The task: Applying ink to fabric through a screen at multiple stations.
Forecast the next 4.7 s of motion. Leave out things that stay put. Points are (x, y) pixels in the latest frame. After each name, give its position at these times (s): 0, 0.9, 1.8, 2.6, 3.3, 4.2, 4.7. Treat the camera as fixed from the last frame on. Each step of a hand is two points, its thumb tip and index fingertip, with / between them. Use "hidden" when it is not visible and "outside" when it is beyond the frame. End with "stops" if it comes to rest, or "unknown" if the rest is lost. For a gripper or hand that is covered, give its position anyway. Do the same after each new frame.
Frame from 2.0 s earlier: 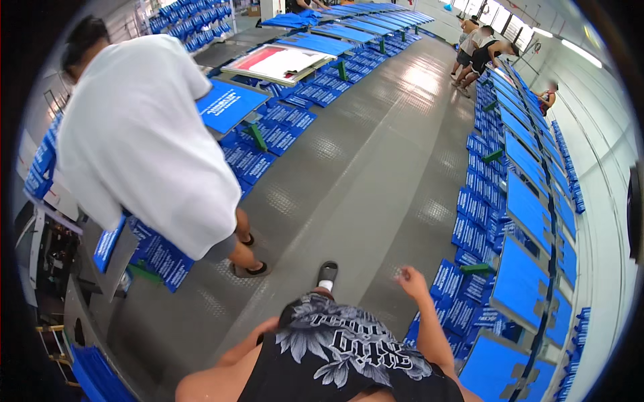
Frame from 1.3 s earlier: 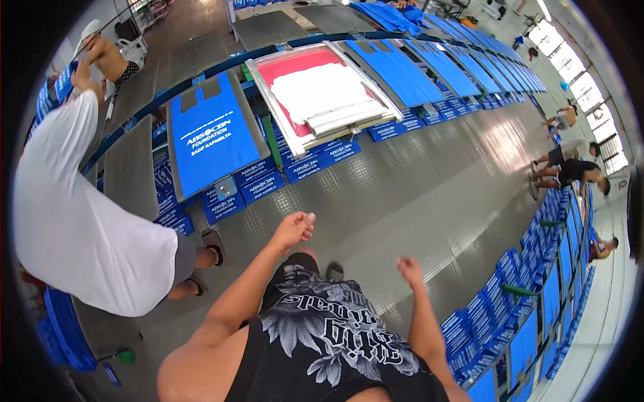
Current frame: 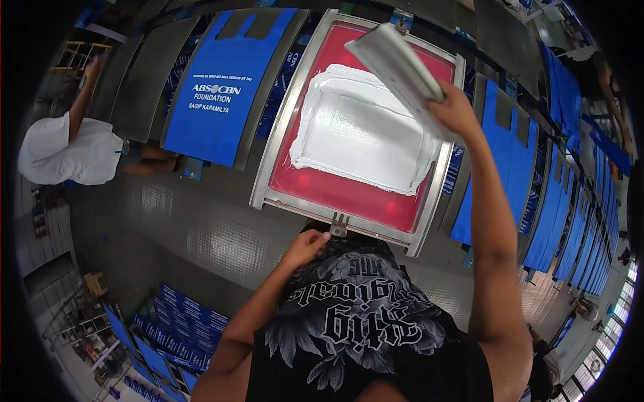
metal-framed red printing screen: (360, 131) (367, 128) (373, 135) (490, 204) (484, 211) (477, 215) (473, 205)
metal-handled squeegee: (402, 78) (343, 186) (457, 147) (546, 259) (543, 249) (535, 252) (528, 222)
left hand: (328, 233)/(326, 243) (342, 233)/(339, 244) (273, 134)/(265, 131) (424, 195)/(418, 180) (416, 212)/(411, 201) (418, 198)/(412, 190) (434, 306)/(431, 299)
right hand: (429, 103)/(428, 87) (366, 202)/(359, 191) (459, 154)/(451, 148) (545, 270)/(540, 258) (536, 247)/(530, 235) (536, 243)/(530, 233) (523, 224)/(528, 209)

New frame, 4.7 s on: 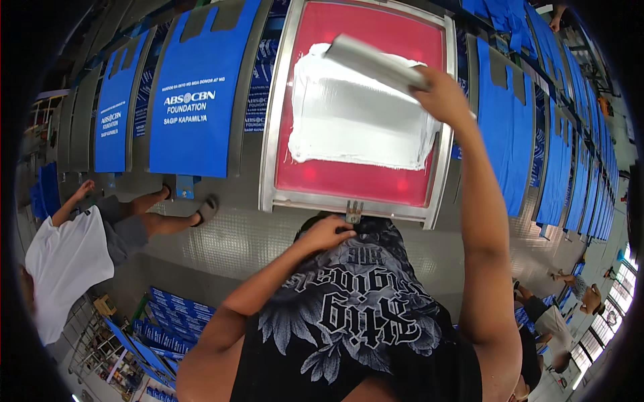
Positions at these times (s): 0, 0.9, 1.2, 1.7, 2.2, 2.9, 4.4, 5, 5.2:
metal-framed red printing screen: (362, 106) (372, 100) (372, 100) (372, 100) (372, 100) (372, 100) (370, 106) (385, 108) (372, 108)
metal-handled squeegee: (387, 70) (367, 171) (365, 167) (372, 128) (375, 98) (368, 171) (362, 159) (372, 131) (368, 128)
left hand: (353, 233)/(349, 226) (305, 178)/(312, 160) (306, 175)/(313, 158) (309, 125)/(315, 109) (320, 95)/(314, 84) (305, 172)/(318, 156) (364, 221)/(359, 238) (295, 167)/(289, 165) (250, 134)/(245, 132)
right hand: (416, 90)/(414, 71) (431, 190)/(427, 173) (427, 188)/(419, 170) (438, 146)/(427, 128) (441, 119)/(429, 104) (426, 192)/(418, 172) (414, 175)/(400, 160) (426, 152)/(427, 139) (421, 139)/(418, 129)

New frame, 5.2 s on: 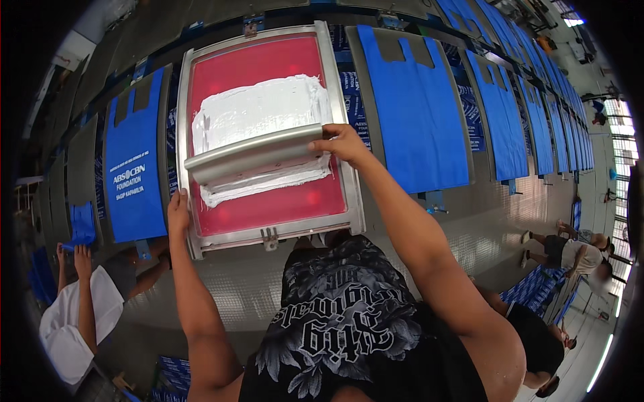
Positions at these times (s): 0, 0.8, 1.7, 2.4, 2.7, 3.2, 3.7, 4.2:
metal-framed red printing screen: (264, 136) (425, 123) stops
metal-handled squeegee: (260, 156) (435, 141) (434, 169) (448, 178) (429, 100) (426, 104) (431, 121) (415, 77)
left hand: (177, 191)/(177, 190) (364, 163)/(348, 158) (416, 172)/(410, 154) (407, 193)/(413, 175) (396, 107)/(393, 99) (398, 112)/(392, 104) (395, 129)/(393, 114) (427, 205)/(418, 209)
right hand: (311, 146)/(311, 138) (479, 142)/(475, 134) (482, 168)/(475, 154) (484, 178)/(475, 167) (465, 111)/(455, 101) (465, 114)/(456, 107) (468, 128)/(458, 120) (459, 84)/(448, 72)

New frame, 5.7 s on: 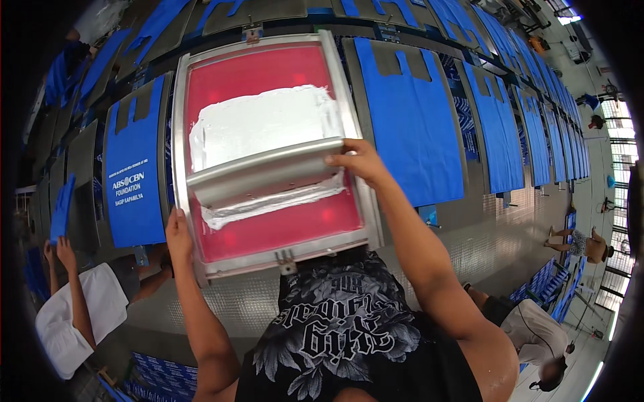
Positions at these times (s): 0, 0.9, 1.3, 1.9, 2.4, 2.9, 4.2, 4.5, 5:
metal-framed red printing screen: (270, 151) (398, 143) (396, 143) (396, 137) (396, 137) (396, 137) (392, 138) (396, 137) (396, 134)
metal-handled squeegee: (268, 173) (412, 149) (412, 150) (419, 121) (426, 182) (427, 189) (397, 90) (401, 88) (427, 185)
left hand: (183, 205)/(182, 202) (338, 170)/(324, 168) (337, 171)/(325, 166) (381, 127)/(382, 112) (386, 195)/(389, 177) (384, 194)/(386, 179) (423, 234)/(414, 249) (431, 233)/(428, 247) (421, 227)/(416, 246)
right hand: (334, 160)/(334, 151) (459, 147)/(455, 139) (459, 150)/(454, 142) (459, 127)/(452, 119) (463, 178)/(455, 168) (465, 180)/(455, 173) (442, 95)/(429, 82) (442, 96)/(426, 85) (459, 186)/(454, 173)

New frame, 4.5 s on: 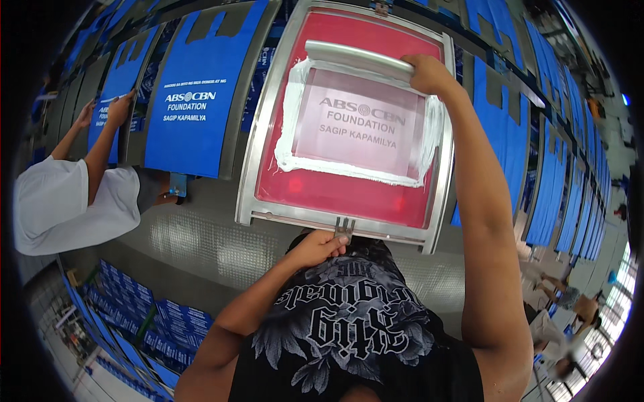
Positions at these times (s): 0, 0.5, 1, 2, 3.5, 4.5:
metal-framed red printing screen: (357, 119) (356, 114) (360, 121) (487, 167) (494, 163) (494, 163)
metal-handled squeegee: (364, 60) (347, 179) (359, 139) (488, 172) (489, 199) (488, 216)
left hand: (345, 238)/(340, 253) (339, 227)/(329, 246) (241, 140)/(241, 140) (426, 167)/(414, 164) (457, 199)/(465, 185) (456, 211)/(464, 199)
right hand: (418, 80)/(402, 64) (397, 196)/(394, 177) (413, 154)/(413, 144) (521, 189)/(519, 180) (514, 210)/(512, 198) (513, 223)/(509, 212)

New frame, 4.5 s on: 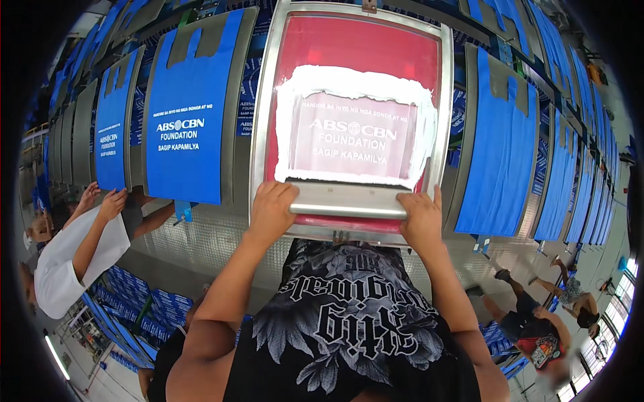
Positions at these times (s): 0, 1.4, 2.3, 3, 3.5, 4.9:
metal-framed red printing screen: (354, 123) (354, 124) (451, 156) (492, 168) (498, 171) (498, 162)
metal-handled squeegee: (348, 200) (346, 207) (451, 178) (491, 172) (491, 186) (493, 219)
left hand: (288, 198)/(296, 181) (344, 242)/(336, 255) (344, 182)/(329, 169) (426, 175)/(410, 165) (448, 190)/(434, 172) (458, 210)/(466, 199)
right hand: (413, 207)/(401, 192) (388, 222)/(379, 204) (501, 197)/(500, 184) (526, 187)/(525, 177) (526, 200)/(526, 188) (520, 221)/(516, 212)

